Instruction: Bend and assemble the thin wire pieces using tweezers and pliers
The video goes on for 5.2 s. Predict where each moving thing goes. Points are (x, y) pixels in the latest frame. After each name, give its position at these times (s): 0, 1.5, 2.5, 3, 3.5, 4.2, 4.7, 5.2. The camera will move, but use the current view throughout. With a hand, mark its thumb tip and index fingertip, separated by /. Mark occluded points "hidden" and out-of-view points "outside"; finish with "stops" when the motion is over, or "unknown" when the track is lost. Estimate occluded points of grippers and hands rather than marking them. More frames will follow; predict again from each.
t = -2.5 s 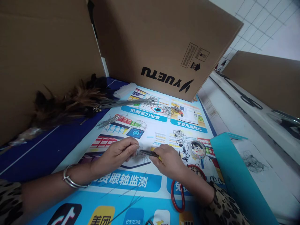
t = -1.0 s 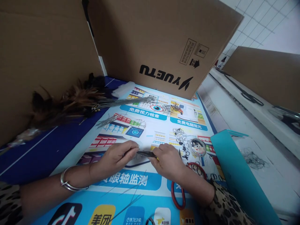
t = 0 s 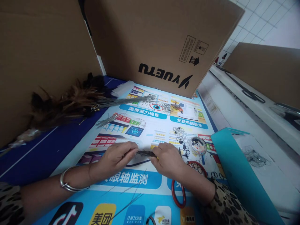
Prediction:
yellow-handled needle-nose pliers: (153, 154) (158, 149) (148, 142) (149, 143) (149, 144) (146, 149) (150, 141) (151, 141)
thin bent wire assembly: (138, 155) (128, 143) (125, 141) (124, 141) (129, 143) (131, 149) (131, 149) (132, 152)
left hand: (136, 151)/(137, 152) (119, 125)/(119, 130) (119, 125)/(120, 130) (120, 126)/(121, 130) (127, 132)/(129, 135) (132, 141)/(130, 147) (129, 135)/(127, 142) (131, 139)/(130, 145)
right hand: (150, 158)/(154, 155) (152, 154)/(161, 147) (144, 146)/(153, 142) (146, 148)/(154, 143) (147, 145)/(150, 152) (147, 148)/(149, 159) (145, 147)/(150, 141) (145, 148)/(150, 141)

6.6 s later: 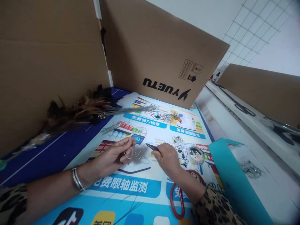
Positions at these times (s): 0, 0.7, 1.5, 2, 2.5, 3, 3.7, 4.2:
thin bent wire assembly: (136, 152) (138, 153) (141, 153) stops
left hand: (133, 142)/(134, 145) (135, 145)/(136, 147) (136, 152)/(139, 145) (140, 151)/(143, 150) (139, 152)/(142, 152) (138, 150)/(139, 152) (137, 150)/(141, 150) (139, 150)/(140, 153)

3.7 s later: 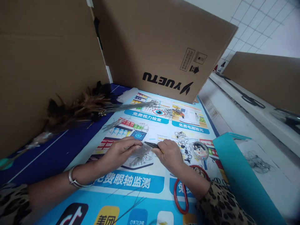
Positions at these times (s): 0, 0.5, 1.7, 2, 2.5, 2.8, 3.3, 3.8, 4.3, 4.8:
yellow-handled needle-nose pliers: (157, 146) (158, 146) (159, 146) (155, 148) (155, 149) (155, 148) (155, 149) (154, 149) (162, 146) (158, 153)
left hand: (139, 147)/(142, 146) (141, 147)/(142, 149) (138, 146)/(139, 150) (138, 146)/(141, 148) (139, 145)/(140, 148) (138, 145)/(139, 150) (139, 148)/(140, 151) (139, 148)/(139, 152) (138, 146)/(140, 149) (140, 152)/(138, 157)
right hand: (153, 150)/(159, 149) (154, 148)/(159, 148) (155, 149)/(159, 147) (152, 152)/(159, 149) (152, 153)/(159, 150) (152, 152)/(159, 150) (151, 153)/(159, 150) (150, 154)/(159, 152) (159, 149)/(162, 148) (154, 157)/(159, 153)

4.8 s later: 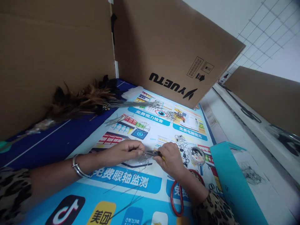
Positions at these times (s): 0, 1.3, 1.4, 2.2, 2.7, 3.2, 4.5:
left hand: (143, 151)/(140, 156) (143, 154)/(140, 156) (143, 154)/(140, 156) (139, 151)/(137, 155) (140, 151)/(137, 154) (141, 151)/(137, 154) (144, 146)/(144, 150)
right hand: (154, 157)/(159, 154) (153, 159)/(159, 156) (152, 160)/(159, 157) (153, 157)/(158, 155) (152, 158)/(158, 156) (152, 157)/(157, 156) (147, 157)/(148, 156)

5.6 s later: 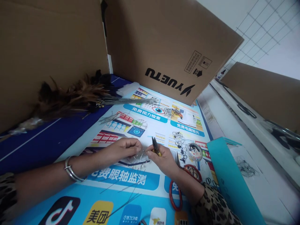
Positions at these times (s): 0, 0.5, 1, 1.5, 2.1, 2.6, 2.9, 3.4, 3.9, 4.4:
right hand: (149, 152)/(148, 151) (142, 159)/(146, 150) (151, 151)/(151, 150) (150, 147)/(149, 148) (151, 147)/(150, 148) (154, 152)/(153, 150) (154, 153)/(153, 151) (157, 151)/(156, 150) (156, 151)/(156, 149) (153, 154)/(153, 152)

